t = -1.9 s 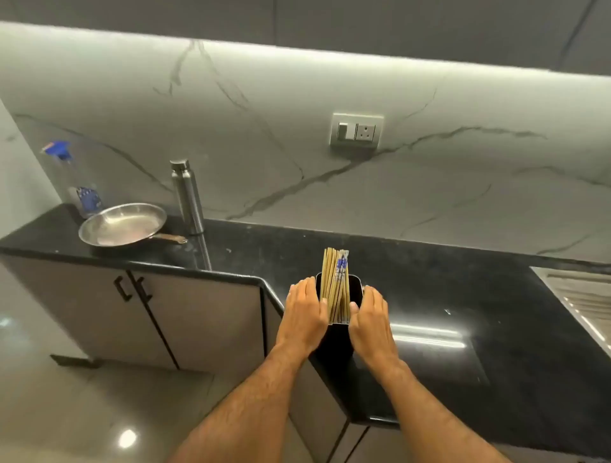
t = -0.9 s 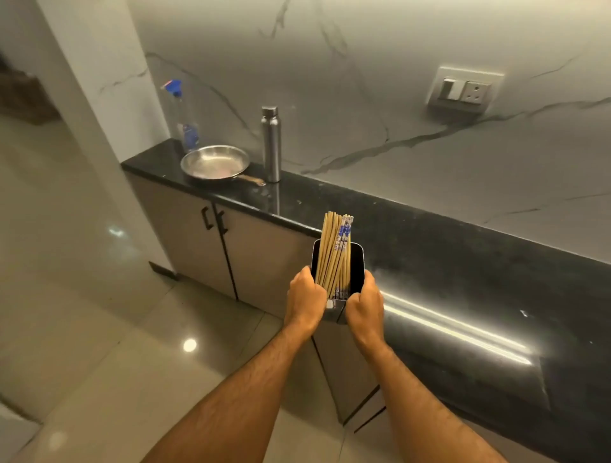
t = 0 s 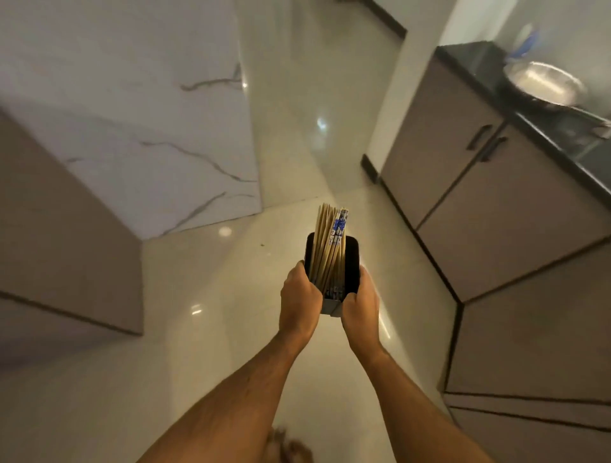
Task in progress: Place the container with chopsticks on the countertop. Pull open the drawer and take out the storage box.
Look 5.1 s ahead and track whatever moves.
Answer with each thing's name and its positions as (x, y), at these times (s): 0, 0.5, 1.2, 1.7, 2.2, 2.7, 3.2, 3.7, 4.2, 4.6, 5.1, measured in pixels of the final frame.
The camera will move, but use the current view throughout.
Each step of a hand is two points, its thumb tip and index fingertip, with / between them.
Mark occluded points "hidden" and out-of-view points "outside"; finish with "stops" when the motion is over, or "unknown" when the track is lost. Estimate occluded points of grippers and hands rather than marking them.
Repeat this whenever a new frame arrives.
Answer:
black plastic container: (332, 278) (157, 339) outside hidden hidden hidden hidden hidden hidden hidden hidden
left hand: (302, 274)/(305, 265) (125, 360)/(118, 346) outside unknown
right hand: (344, 281)/(335, 267) (171, 338)/(147, 327) outside unknown

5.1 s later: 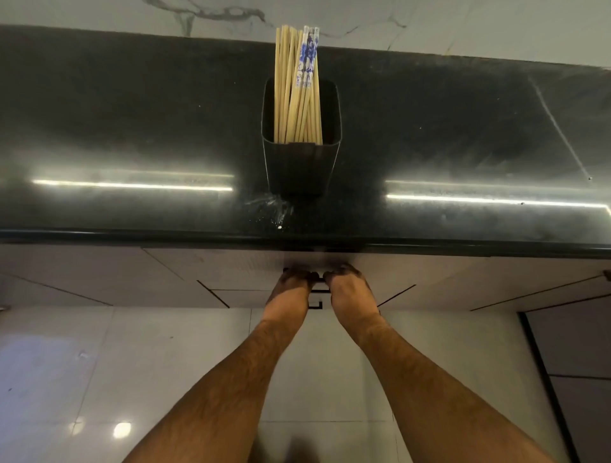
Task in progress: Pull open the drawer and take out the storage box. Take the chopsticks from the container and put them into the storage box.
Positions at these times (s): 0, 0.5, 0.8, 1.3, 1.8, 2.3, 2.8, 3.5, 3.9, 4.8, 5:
drawer with black handle: (319, 274) (317, 297) (315, 334) (319, 407) (319, 419) (323, 287) stops
left hand: (323, 281)/(318, 284) (299, 343)/(303, 341) (304, 390)/(312, 387) outside outside outside outside (294, 122)/(285, 81) (321, 84)/(300, 60) (292, 68)/(289, 68) (290, 68)/(288, 67)
right hand: (325, 281)/(327, 284) (342, 334)/(337, 340) (329, 389)/(329, 383) outside outside outside outside (371, 117)/(388, 87) (339, 61)/(347, 52) (290, 58)/(307, 56) (287, 60)/(301, 54)

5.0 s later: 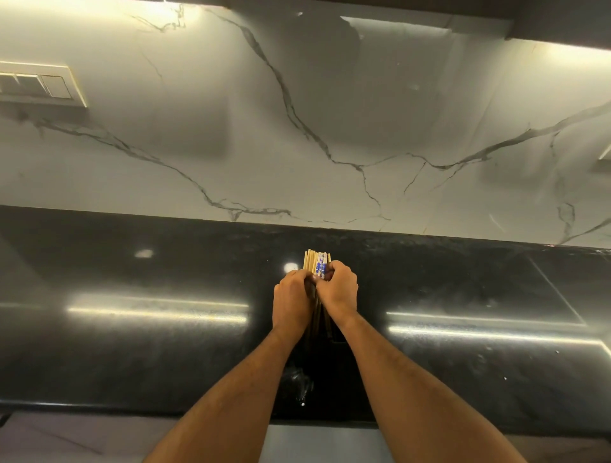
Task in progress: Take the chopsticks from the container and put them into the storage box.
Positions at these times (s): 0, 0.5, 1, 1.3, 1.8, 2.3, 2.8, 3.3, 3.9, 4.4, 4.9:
bunch of wooden chopsticks: (322, 277) (325, 281) (329, 284) (337, 260) (361, 294) (349, 334) (337, 354) (334, 319) (355, 328) (356, 350) (328, 341)
left hand: (315, 282)/(313, 280) (320, 283)/(317, 281) (316, 279)/(314, 272) (339, 271)/(342, 270) (366, 294)/(371, 292) (353, 340)/(358, 338) (343, 356)/(347, 358) (340, 312)/(351, 315) (355, 320)/(365, 323) (358, 354)/(362, 354) (322, 345)/(328, 347)
right hand: (313, 276)/(322, 271) (319, 277)/(326, 271) (320, 270)/(327, 267) (336, 239)/(340, 236) (380, 254)/(380, 247) (382, 281)/(382, 281) (468, 224)/(470, 219) (359, 375)/(344, 365) (360, 399)/(343, 387) (384, 343)/(378, 328) (457, 302)/(450, 292)

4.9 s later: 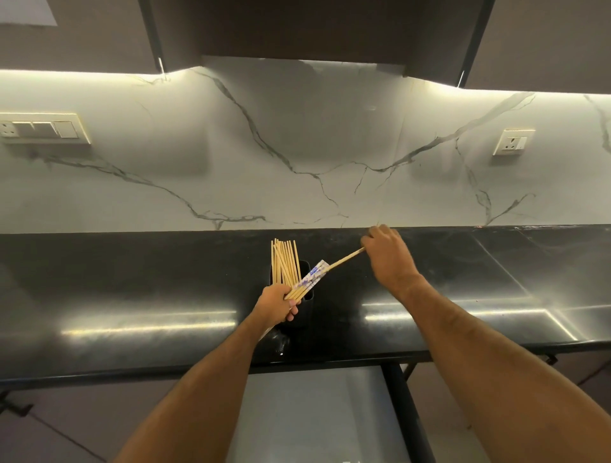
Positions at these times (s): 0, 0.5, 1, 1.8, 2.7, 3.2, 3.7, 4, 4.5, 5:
bunch of wooden chopsticks: (294, 296) (302, 281) (299, 286) (292, 309) (301, 389) (331, 433) outside outside outside outside
left hand: (290, 298)/(294, 301) (301, 278)/(303, 277) (298, 283)/(296, 279) (294, 315)/(299, 312) (291, 393)/(297, 386) (316, 435)/(320, 430) outside outside outside outside
right hand: (376, 253)/(371, 247) (323, 296)/(321, 300) (308, 310)/(308, 310) (327, 305)/(320, 271) (339, 360)/(347, 365) (369, 380)/(364, 401) outside outside outside outside

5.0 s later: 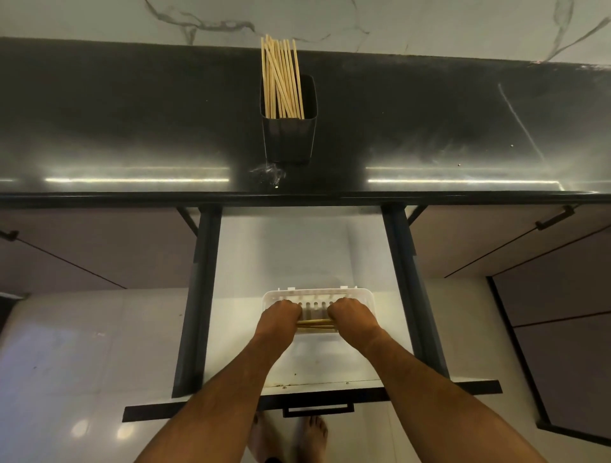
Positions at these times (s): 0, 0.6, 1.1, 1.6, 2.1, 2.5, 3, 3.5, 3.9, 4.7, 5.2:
bunch of wooden chopsticks: hidden hidden hidden hidden hidden hidden (293, 69) (297, 48) outside outside (303, 105)
left hand: (295, 318)/(298, 321) (294, 314)/(295, 316) (309, 258)/(305, 256) (289, 140)/(280, 111) (276, 60)/(271, 56) (267, 58)/(268, 61) (278, 60)/(278, 58) (272, 53)/(260, 38) (300, 29)/(294, 15) (306, 33)/(314, 33) (305, 129)/(293, 140)
right hand: (334, 319)/(331, 315) (335, 317)/(334, 310) (326, 263)/(334, 249) (321, 153)/(339, 121) (301, 62)/(311, 45) (290, 62)/(301, 47) (287, 68)/(290, 60) (292, 47)/(295, 36) outside (306, 69)/(308, 46) (343, 155)/(343, 157)

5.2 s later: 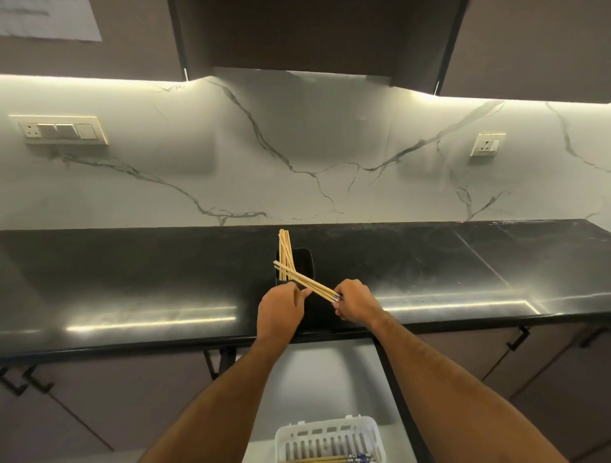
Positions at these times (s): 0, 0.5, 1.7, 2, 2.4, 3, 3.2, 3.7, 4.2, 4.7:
bunch of wooden chopsticks: (308, 283) (325, 359) (329, 448) (328, 447) (328, 447) (328, 448) (328, 448) hidden hidden hidden
left hand: (310, 293)/(302, 300) (297, 362)/(300, 361) (302, 448)/(307, 445) (307, 451)/(311, 442) (309, 455)/(311, 437) (311, 398)/(305, 379) (305, 360)/(297, 337) (296, 284)/(291, 272) (285, 251)/(286, 246) (281, 252)/(283, 249)
right hand: (335, 306)/(335, 307) (348, 361)/(345, 362) (346, 444)/(344, 439) (344, 451)/(339, 437) (342, 452)/(338, 437) (331, 400)/(335, 374) (325, 361)/(331, 331) (305, 279)/(311, 262) (289, 249)/(293, 237) (286, 246)/(289, 236)

